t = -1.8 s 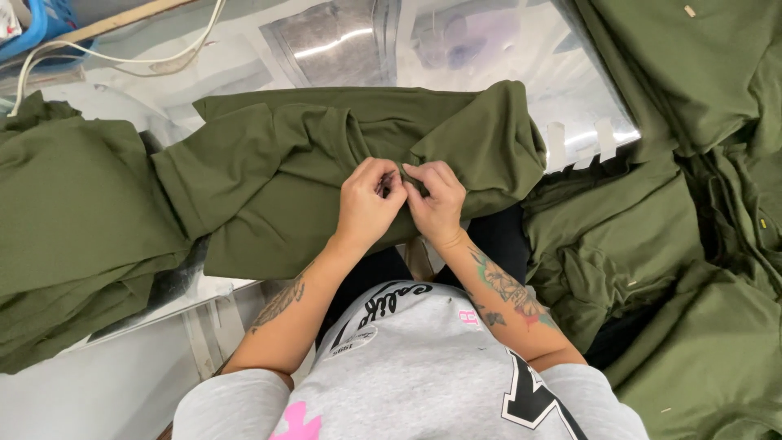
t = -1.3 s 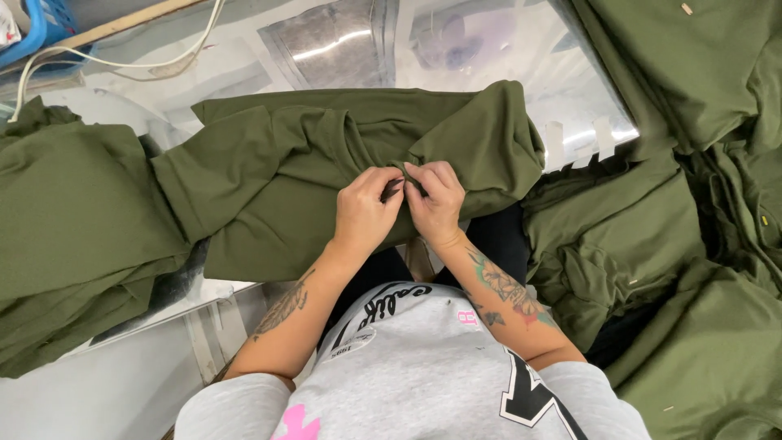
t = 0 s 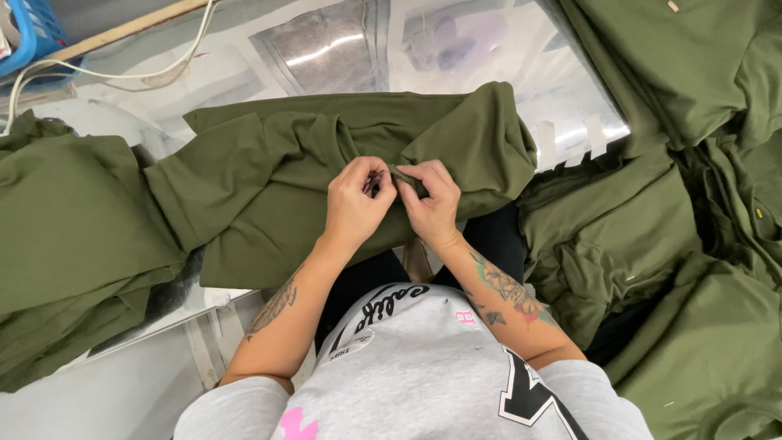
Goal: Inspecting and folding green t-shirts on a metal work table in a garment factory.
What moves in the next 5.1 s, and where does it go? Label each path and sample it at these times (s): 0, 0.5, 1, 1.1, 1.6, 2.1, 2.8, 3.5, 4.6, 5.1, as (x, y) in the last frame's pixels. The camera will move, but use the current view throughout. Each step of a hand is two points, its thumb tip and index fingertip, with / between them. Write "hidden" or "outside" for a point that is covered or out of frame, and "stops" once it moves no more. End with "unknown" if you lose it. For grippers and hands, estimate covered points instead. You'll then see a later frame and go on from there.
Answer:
black thread snips: (373, 185) (365, 182) (387, 175) (387, 174) (388, 174) (376, 179) (359, 186) (372, 217) (372, 201) (381, 203)
left hand: (383, 178)/(384, 178) (385, 186)/(370, 163) (378, 179)/(391, 159) (380, 179)/(393, 158) (380, 179)/(394, 156) (369, 168)/(377, 136) (373, 173)/(376, 172) (388, 197)/(389, 188) (379, 192)/(385, 185) (382, 191)/(384, 190)
right hand: (400, 175)/(399, 168) (399, 173)/(399, 167) (397, 175)/(397, 170) (397, 175)/(398, 171) (397, 175)/(399, 170) (395, 173)/(397, 168) (405, 177)/(403, 166) (399, 188)/(412, 159) (399, 186)/(423, 166) (400, 183)/(427, 170)

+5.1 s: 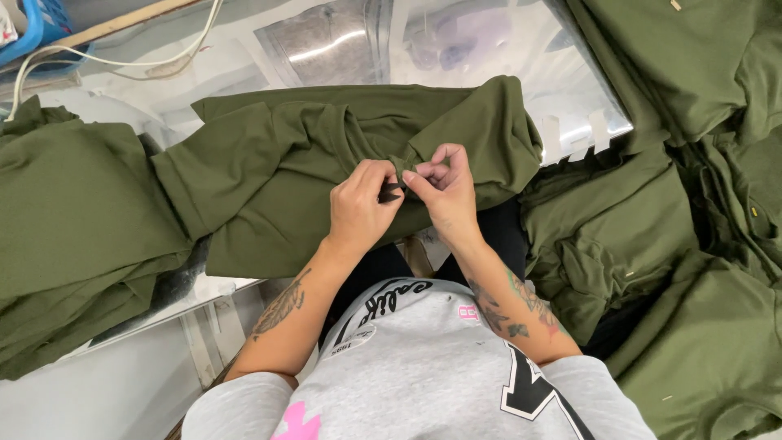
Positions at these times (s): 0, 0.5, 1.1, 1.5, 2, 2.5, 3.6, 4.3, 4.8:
black thread snips: (387, 193) (389, 178) hidden hidden hidden (374, 200) (381, 193) (363, 191) (370, 193)
right hand: (406, 174)/(433, 161) (418, 168)/(441, 159) (416, 171)/(440, 161) (419, 169)/(441, 160) (415, 172)/(437, 163) (408, 177)/(431, 146) (411, 174)/(440, 146) (420, 173)/(432, 149) (407, 182)/(424, 157)

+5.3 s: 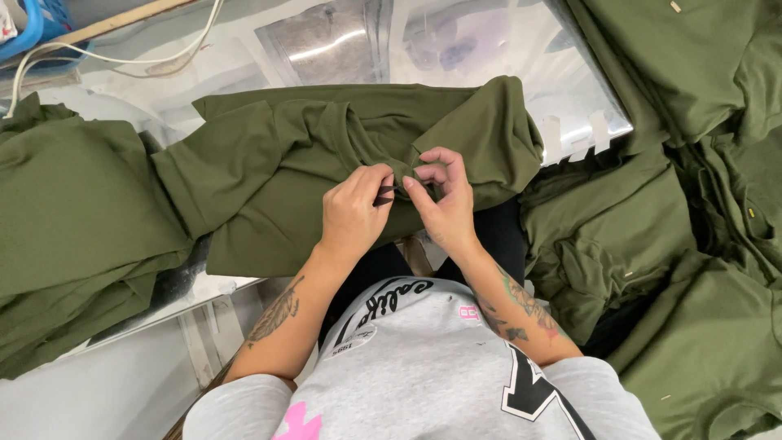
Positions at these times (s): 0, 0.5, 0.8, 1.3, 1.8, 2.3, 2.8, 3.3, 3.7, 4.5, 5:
black thread snips: (382, 196) (348, 183) (351, 185) (393, 182) (379, 173) (386, 206) (384, 192) (394, 186) (394, 184) (373, 187) (373, 189)
left hand: (384, 179)/(389, 178) (381, 188)/(382, 184) (375, 177)/(375, 176) (395, 190)/(390, 171) (382, 179)/(384, 167) (388, 187)/(393, 189) (394, 196)/(389, 179) (397, 193)/(395, 180) (395, 189)/(396, 178) (388, 169)/(387, 154) (395, 179)/(394, 175)
right hand: (406, 180)/(425, 159) (405, 180)/(422, 155) (413, 171)/(428, 152) (413, 169)/(434, 151) (412, 172)/(434, 153) (406, 175)/(436, 152) (415, 170)/(439, 152) (415, 170)/(437, 152) (414, 172)/(437, 153) (419, 171)/(415, 173) (412, 176)/(412, 178)

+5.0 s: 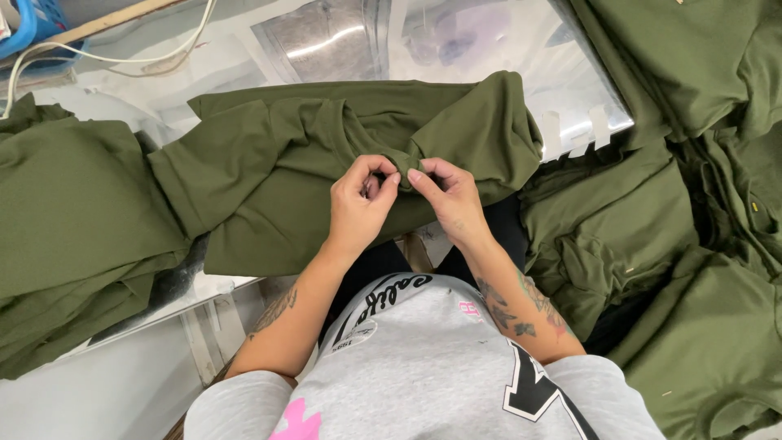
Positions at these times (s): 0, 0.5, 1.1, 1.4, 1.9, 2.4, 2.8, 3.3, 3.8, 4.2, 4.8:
black thread snips: (370, 187) (374, 188) (380, 190) (377, 185) (385, 190) (382, 186) (382, 188) (387, 190) (401, 177) stops
left hand: (393, 176)/(391, 172) (393, 178)/(394, 174) (392, 176)/(396, 177) (392, 179)/(394, 178) (392, 175)/(399, 173) (393, 179)/(395, 179) (398, 177)/(403, 172) (395, 178)/(405, 178) (402, 178)/(401, 165) (406, 182)/(405, 166) (406, 181)/(408, 166)
right hand: (410, 174)/(409, 175) (410, 169)/(409, 167) (406, 173)/(410, 172) (411, 168)/(409, 168) (408, 171)/(408, 170) (411, 171)/(410, 171) (415, 164)/(412, 166) (416, 169)/(413, 168) (425, 160)/(418, 163) stops

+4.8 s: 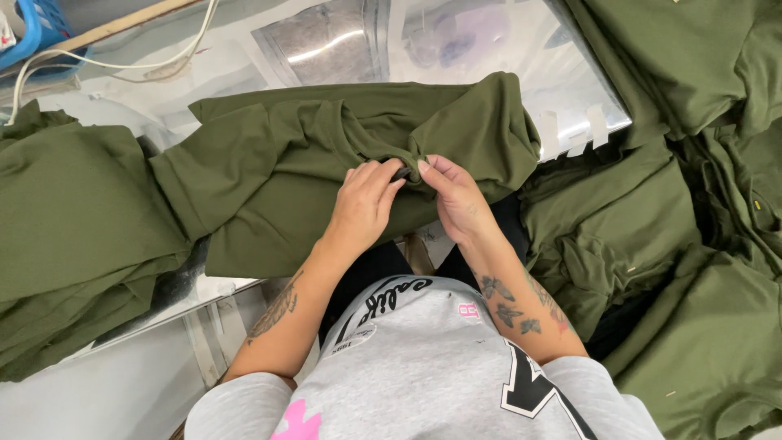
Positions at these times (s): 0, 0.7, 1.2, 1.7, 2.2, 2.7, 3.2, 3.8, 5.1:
black thread snips: (400, 174) (403, 175) (401, 172) (401, 174) (403, 174) (401, 175) (401, 174) (403, 173) (376, 192)
left hand: (402, 182)/(404, 167) (404, 181)/(406, 165) (403, 181)/(403, 161) (398, 177)/(396, 164) (400, 179)/(404, 169) (401, 182)/(400, 166) (396, 172)/(390, 156) (401, 180)/(401, 170) (393, 182)/(394, 182)

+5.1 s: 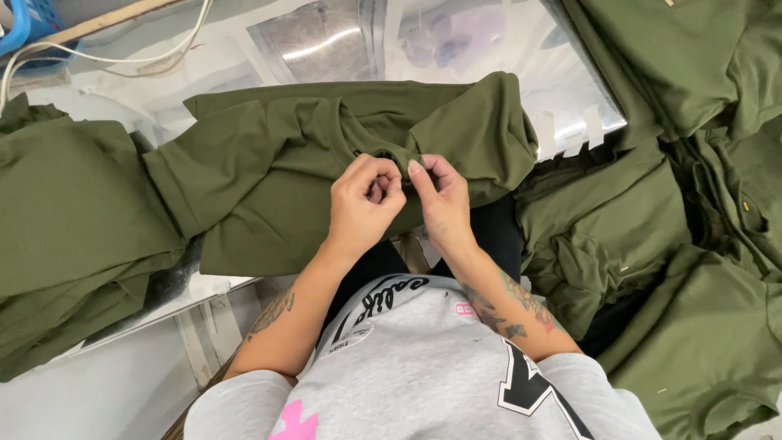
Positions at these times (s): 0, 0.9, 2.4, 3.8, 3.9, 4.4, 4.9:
left hand: (393, 180)/(395, 180) (390, 176)/(389, 177) (398, 191)/(400, 190) (391, 179)/(390, 163) (393, 179)/(395, 173) (388, 177)/(390, 180) (384, 187)/(389, 168)

